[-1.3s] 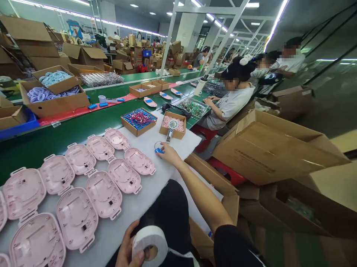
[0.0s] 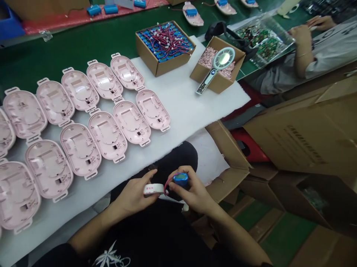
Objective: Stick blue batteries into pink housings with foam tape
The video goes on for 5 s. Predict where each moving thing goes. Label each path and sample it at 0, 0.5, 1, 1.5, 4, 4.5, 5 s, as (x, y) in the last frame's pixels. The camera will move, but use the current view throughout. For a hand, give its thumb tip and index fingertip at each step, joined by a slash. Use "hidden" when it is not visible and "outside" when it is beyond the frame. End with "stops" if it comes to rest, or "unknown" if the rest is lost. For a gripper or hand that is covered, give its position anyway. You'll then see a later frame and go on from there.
white foam tape roll: (153, 190) (153, 191) (152, 187) (149, 195) hidden hidden (117, 196)
blue battery with wire: (180, 179) (165, 189) (160, 186) (192, 179) (116, 43) (119, 39) (123, 33)
pink plastic housing: (153, 110) (153, 110) (153, 110) (153, 110) (120, 47) (123, 42) (123, 42)
pink plastic housing: (127, 72) (127, 72) (127, 72) (127, 72) (127, 72) (79, 20) (134, 81)
left hand: (157, 192)/(158, 171) (155, 194)/(161, 182) (153, 190)/(157, 186) (159, 197)/(157, 190) unknown
right hand: (171, 185)/(171, 173) (163, 198)/(158, 176) (162, 194)/(155, 178) (188, 183)/(179, 165) (111, 44)/(106, 37) (93, 21)/(99, 31) (147, 92)/(147, 88)

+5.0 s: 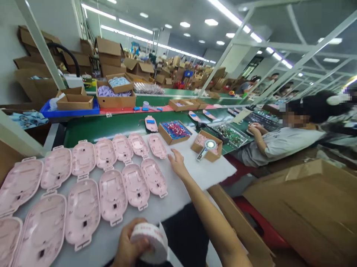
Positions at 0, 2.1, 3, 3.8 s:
white foam tape roll: (150, 242) (157, 256) (156, 246) (158, 260)
blue battery with wire: hidden (181, 167) (177, 239) (198, 177)
left hand: (143, 238)/(144, 228) (153, 251)/(155, 244) (161, 247)/(156, 241) (166, 258)/(161, 252)
right hand: (170, 155)/(168, 152) (176, 168)/(181, 160) (177, 253)/(170, 224) (195, 183)/(198, 168)

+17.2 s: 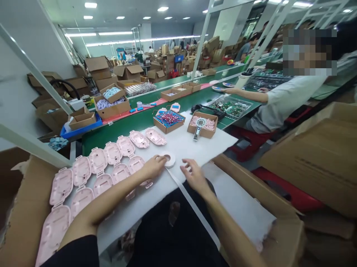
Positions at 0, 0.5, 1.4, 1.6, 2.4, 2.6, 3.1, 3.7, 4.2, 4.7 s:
white foam tape roll: (168, 159) (141, 168) (166, 202) (171, 202) (173, 216) (175, 208) (170, 203) (168, 200) (170, 201) (174, 199)
blue battery with wire: hidden hidden hidden (173, 132) (166, 149) (164, 149) (169, 149) (179, 179) (178, 186) (173, 135)
left hand: (165, 166)/(168, 163) (152, 174)/(153, 164) (163, 215)/(161, 208) (170, 218)/(167, 209) (174, 222)/(179, 207) (176, 219)/(182, 209) (176, 211)/(177, 203) (161, 203)/(170, 194) (165, 202)/(171, 194) (165, 204)/(173, 196)

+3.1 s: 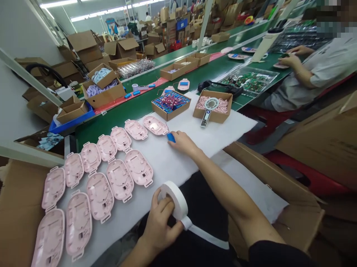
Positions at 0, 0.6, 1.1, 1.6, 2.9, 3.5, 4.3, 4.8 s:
white foam tape roll: (173, 200) (171, 196) (173, 197) (177, 198) (180, 206) (181, 201) hidden hidden
blue battery with wire: (171, 138) (182, 177) (182, 184) (173, 121) (170, 132) (163, 132) (134, 109) (136, 106)
pink plastic housing: (155, 125) (155, 125) (155, 125) (155, 125) (166, 141) (165, 142) (137, 111) (137, 109)
left hand: (179, 216)/(180, 207) (161, 204)/(172, 194) (165, 203)/(173, 194) (165, 209)/(175, 200) (165, 213)/(174, 207) (170, 205)/(176, 205) unknown
right hand: (171, 143)/(172, 137) (184, 183)/(179, 174) (181, 191)/(178, 180) (171, 127)/(172, 117) (172, 135)/(168, 130) (167, 136)/(166, 135) (136, 109)/(133, 108) (176, 106)/(179, 105)

